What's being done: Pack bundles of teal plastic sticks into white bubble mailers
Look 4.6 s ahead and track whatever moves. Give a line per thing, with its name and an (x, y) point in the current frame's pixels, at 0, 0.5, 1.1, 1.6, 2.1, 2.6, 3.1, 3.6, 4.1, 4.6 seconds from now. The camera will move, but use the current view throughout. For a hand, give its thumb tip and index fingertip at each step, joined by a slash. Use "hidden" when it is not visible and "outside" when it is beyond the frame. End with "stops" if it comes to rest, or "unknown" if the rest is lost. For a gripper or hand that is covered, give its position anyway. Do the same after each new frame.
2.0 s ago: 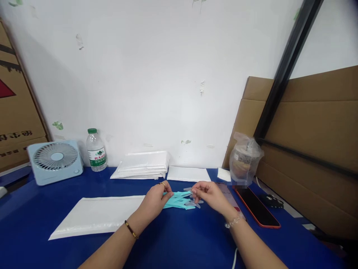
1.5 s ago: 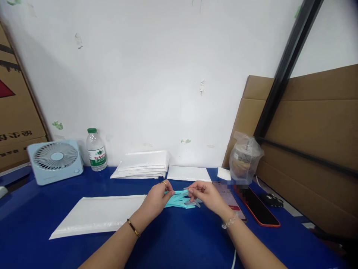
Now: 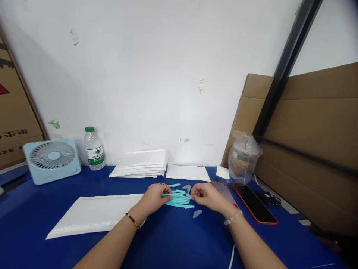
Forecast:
left hand: (172, 197)/(171, 197) (171, 196)/(171, 196) (165, 189)/(167, 185) (168, 195)/(167, 198) (169, 197)/(168, 196) (168, 199)/(169, 201) (168, 199)/(168, 202) (167, 199)/(168, 201) (164, 196)/(164, 202) (164, 194)/(163, 199)
right hand: (194, 198)/(193, 199) (194, 198)/(193, 200) (198, 216)/(196, 210) (199, 207)/(196, 209) (199, 198)/(197, 198) (197, 195)/(194, 195) (193, 191)/(191, 193) stops

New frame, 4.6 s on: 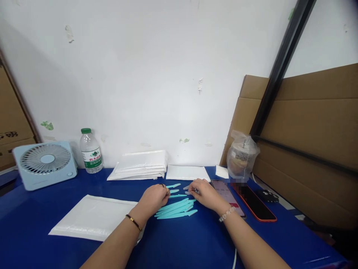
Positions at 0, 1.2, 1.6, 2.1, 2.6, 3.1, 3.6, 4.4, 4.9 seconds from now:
left hand: (165, 196)/(164, 201) (169, 203)/(170, 206) (167, 191)/(168, 194) (169, 192)/(170, 195) (174, 205)/(174, 200) (171, 194)/(170, 195) (171, 192)/(169, 193) (176, 205)/(175, 200) (174, 194)/(172, 197)
right hand: (194, 191)/(191, 194) (192, 189)/(192, 191) (197, 188)/(196, 190) (192, 191)/(191, 195) (197, 193)/(196, 193) (197, 183)/(196, 185) (196, 178)/(197, 184) (209, 208)/(207, 205) (199, 180)/(199, 181)

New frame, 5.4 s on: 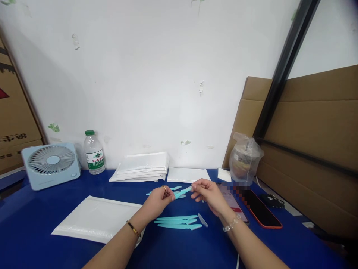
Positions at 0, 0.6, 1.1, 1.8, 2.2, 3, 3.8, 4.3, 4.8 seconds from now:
teal plastic stick: (180, 226) (180, 226) (180, 226) (180, 226) (180, 226) (180, 226) (184, 226) (181, 198) (181, 198)
teal plastic stick: hidden hidden (175, 211) (175, 211) (177, 210) (177, 196) hidden hidden hidden
left hand: (175, 196)/(173, 199) (177, 218)/(176, 214) (173, 199)/(173, 204) (172, 197)/(172, 197) (175, 208)/(174, 211) (173, 195)/(172, 202) (181, 230)/(182, 223) (178, 199)/(177, 204) (177, 199)/(177, 203)
right hand: (192, 186)/(191, 188) (206, 218)/(202, 216) (197, 191)/(199, 190) (199, 188)/(199, 192) (203, 197)/(201, 197) (198, 190)/(198, 189) (209, 194)/(208, 196) (198, 187)/(196, 185) (195, 185)/(198, 191)

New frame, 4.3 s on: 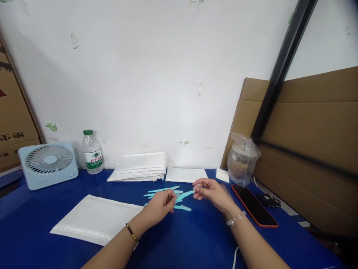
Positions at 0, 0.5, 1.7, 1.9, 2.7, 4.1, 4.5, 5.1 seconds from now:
white bubble mailer: (100, 220) (100, 220) (100, 220) (100, 220) (100, 220) (149, 220) (150, 230) (139, 229)
bundle of teal plastic sticks: (175, 197) (175, 197) (181, 205) (181, 206) (181, 222) (213, 189) (168, 175) hidden
left hand: (176, 199)/(175, 204) (176, 199)/(175, 203) (171, 211)/(176, 207) (175, 212)/(177, 206) unknown
right hand: (196, 187)/(194, 185) (193, 185)/(196, 191) (189, 211)/(183, 204) (190, 211)/(185, 204) (180, 226)/(176, 191) (213, 165)/(204, 179) (145, 185)/(152, 181) (137, 161)/(142, 170)

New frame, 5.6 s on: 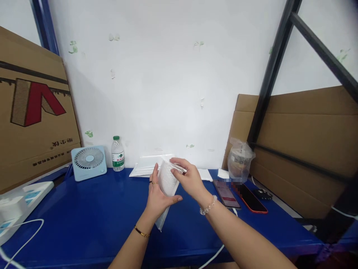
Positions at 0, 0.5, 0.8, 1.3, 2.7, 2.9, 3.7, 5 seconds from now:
white bubble mailer: (167, 191) (171, 193) (160, 164) (159, 162) (159, 158) stops
white bubble mailer: (201, 174) (201, 174) (201, 174) (190, 171) (189, 181) (190, 182) (163, 191) hidden
left hand: (180, 196)/(156, 165) (155, 215)/(162, 194) (145, 163)/(139, 156) (156, 167)/(155, 158) (173, 187)/(185, 168) (170, 185)/(183, 168) (142, 197)/(158, 176) unknown
right hand: (172, 171)/(170, 161) (189, 178)/(182, 180) (178, 156)/(180, 152) (198, 179)/(190, 167) (202, 180)/(197, 178) unknown

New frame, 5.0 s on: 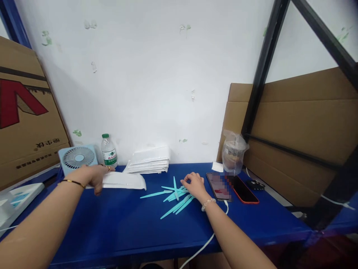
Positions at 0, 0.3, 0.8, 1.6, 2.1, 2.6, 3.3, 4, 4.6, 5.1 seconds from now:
teal plastic stick: hidden hidden hidden (177, 176) (166, 180) stops
teal plastic stick: hidden hidden hidden hidden (163, 197) (169, 185) (169, 181) (169, 181) (169, 181) hidden
teal plastic stick: hidden hidden hidden hidden hidden hidden (174, 187) (169, 182) stops
teal plastic stick: hidden hidden hidden hidden hidden hidden hidden hidden (177, 190) (168, 183)
right hand: (182, 180)/(185, 184) (194, 201)/(186, 183) (187, 192)/(184, 187) (179, 175)/(179, 174) (182, 182)/(183, 183) (183, 184)/(185, 185) (185, 189)/(187, 189) (188, 183)/(189, 183) (190, 191)/(192, 189) (187, 188)/(189, 187)

